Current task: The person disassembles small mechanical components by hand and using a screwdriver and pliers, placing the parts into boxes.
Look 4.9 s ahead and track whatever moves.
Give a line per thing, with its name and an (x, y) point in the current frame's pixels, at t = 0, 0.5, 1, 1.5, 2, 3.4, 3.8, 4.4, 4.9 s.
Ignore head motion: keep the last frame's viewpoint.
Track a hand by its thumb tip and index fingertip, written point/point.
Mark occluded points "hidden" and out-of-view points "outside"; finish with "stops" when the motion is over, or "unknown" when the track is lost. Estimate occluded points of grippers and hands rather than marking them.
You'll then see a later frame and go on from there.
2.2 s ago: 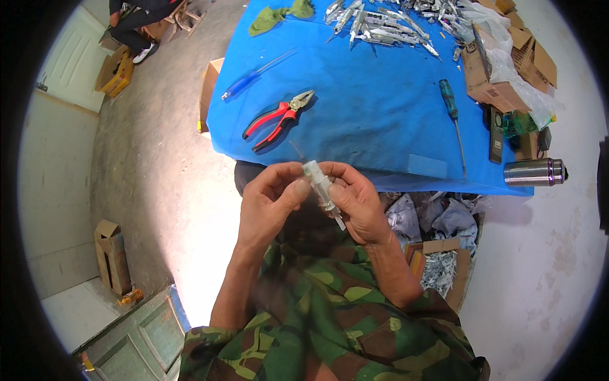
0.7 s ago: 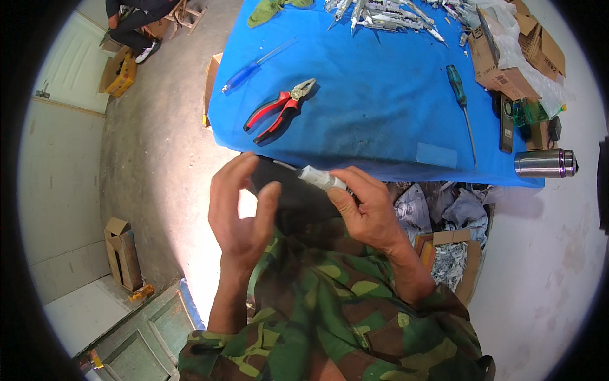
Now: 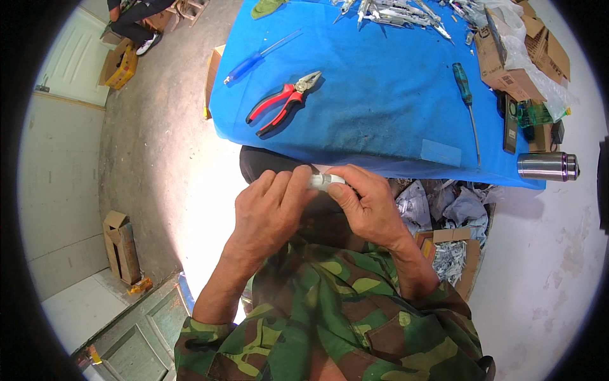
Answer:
white plastic component with long stem: (325, 182) (323, 175) (321, 177) (318, 184) (323, 182) (317, 200) (317, 201) (320, 206) (321, 192)
left hand: (308, 189)/(305, 172) (307, 183)/(300, 171) (305, 186)/(301, 173) (304, 192)/(300, 183) (307, 190)/(300, 186) (293, 210)/(296, 195) (296, 208)/(297, 196) (281, 216)/(290, 200) (285, 199)/(274, 177)
right hand: (330, 186)/(328, 176) (327, 182)/(328, 170) (325, 185)/(324, 174) (325, 187)/(318, 189) (327, 185)/(323, 177) (323, 209)/(328, 194) (325, 211)/(332, 195) (330, 219)/(326, 189) (332, 205)/(335, 184)

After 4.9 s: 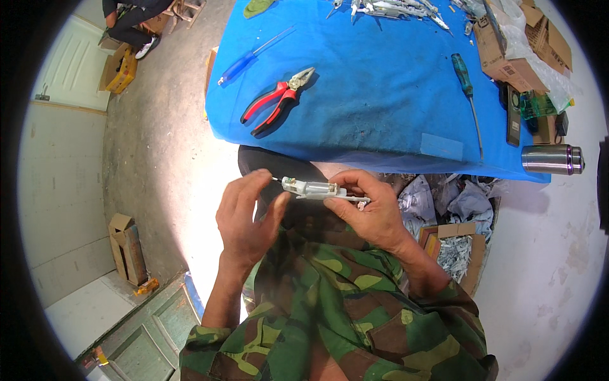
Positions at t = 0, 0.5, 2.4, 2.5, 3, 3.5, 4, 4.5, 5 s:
white plastic component with long stem: (318, 190) (315, 189) (357, 154) (361, 155) (473, 126) (471, 100) (359, 186) (370, 153) (360, 145)
green-handled screwdriver: (470, 95) (470, 95) (470, 95) (470, 95) (470, 95) (464, 95) (348, 179) (273, 198) (285, 207)
left hand: (282, 198)/(269, 176) (303, 203)/(303, 194) (242, 73)/(233, 61) (241, 73)/(233, 61) (267, 107)/(263, 92) (277, 129)/(273, 112) (309, 187)/(323, 142) (256, 222)/(248, 207) (265, 236)/(260, 211)
right hand: (329, 203)/(332, 181) (325, 200)/(329, 180) (361, 169)/(350, 152) (364, 170)/(355, 154) (464, 137)/(472, 124) (464, 104)/(471, 99) (369, 186)/(365, 173) (369, 167)/(370, 152) (362, 159)/(367, 150)

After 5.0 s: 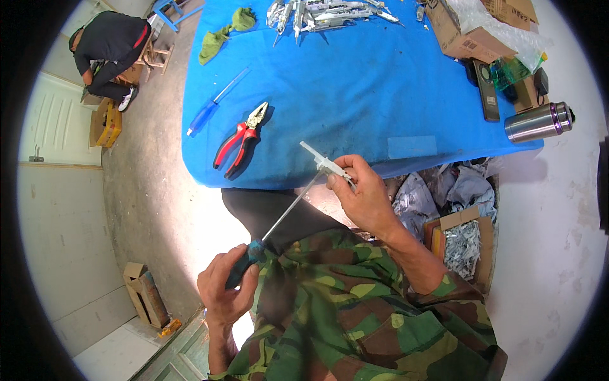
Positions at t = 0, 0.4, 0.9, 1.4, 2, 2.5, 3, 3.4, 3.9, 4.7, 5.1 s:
green-handled screwdriver: (264, 240) (272, 238) (275, 236) (287, 241) (289, 240) (288, 242) (289, 242) (285, 240) (286, 240) (294, 240) (288, 234)
left hand: (253, 268)/(243, 247) (260, 265)/(251, 246) (264, 263)/(254, 244) (279, 270)/(270, 250) (275, 261)/(283, 251) (286, 271)/(271, 248) (288, 270)/(275, 248) (283, 268)/(271, 245) (281, 267)/(271, 247) (296, 268)/(280, 245) (282, 259)/(272, 239)

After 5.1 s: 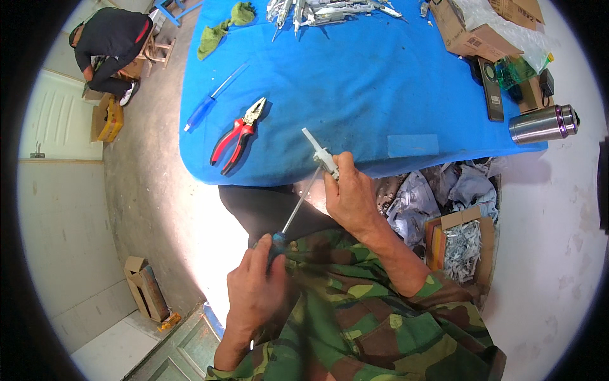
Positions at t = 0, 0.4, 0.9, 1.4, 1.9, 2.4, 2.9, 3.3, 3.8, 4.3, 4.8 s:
white plastic component with long stem: (324, 158) (325, 157) (326, 157) (330, 156) (336, 155) (338, 156) (341, 155) (335, 151) (341, 147) (328, 147) (328, 147)
green-handled screwdriver: (284, 232) (270, 220) (270, 217) (277, 219) (286, 224) (297, 226) (291, 219) (290, 214) (296, 214) (288, 208) (273, 203)
left hand: (278, 258)/(268, 237) (258, 241)/(257, 230) (256, 231)/(263, 227) (263, 231)/(271, 228) (271, 235)/(279, 232) (292, 248)/(283, 232) (279, 234)/(282, 226) (282, 231)/(284, 223) (288, 233)/(286, 223) (280, 225)/(279, 215) (269, 223)/(264, 209)
right hand: (326, 175)/(336, 163) (327, 175)/(337, 160) (327, 174)/(339, 148) (332, 175)/(350, 148) (340, 176)/(349, 156) (339, 177)/(347, 157) (347, 188)/(348, 169) (341, 180)/(332, 173) (332, 172)/(326, 177) (325, 193)/(317, 192) (347, 180)/(325, 179)

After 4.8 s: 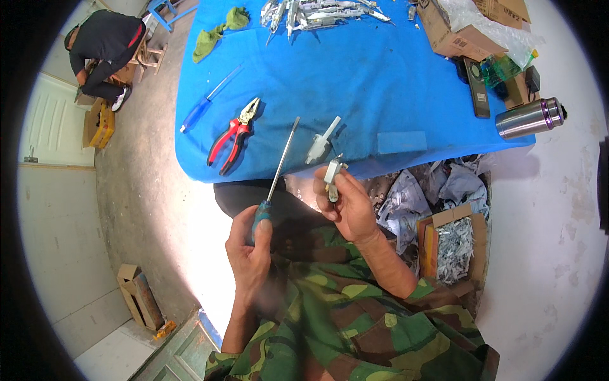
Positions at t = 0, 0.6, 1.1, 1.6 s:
green-handled screwdriver: (268, 200) (267, 148) (275, 117) (275, 117)
small white and metal inner pieces: (332, 177) (349, 167) (361, 167) (368, 166)
left hand: (265, 220)/(259, 208) (265, 176)/(252, 158) (289, 157)/(281, 139) (313, 164)/(312, 160)
right hand: (339, 176)/(318, 176) (363, 165)/(339, 159) (376, 166)/(353, 159) (382, 167)/(361, 157)

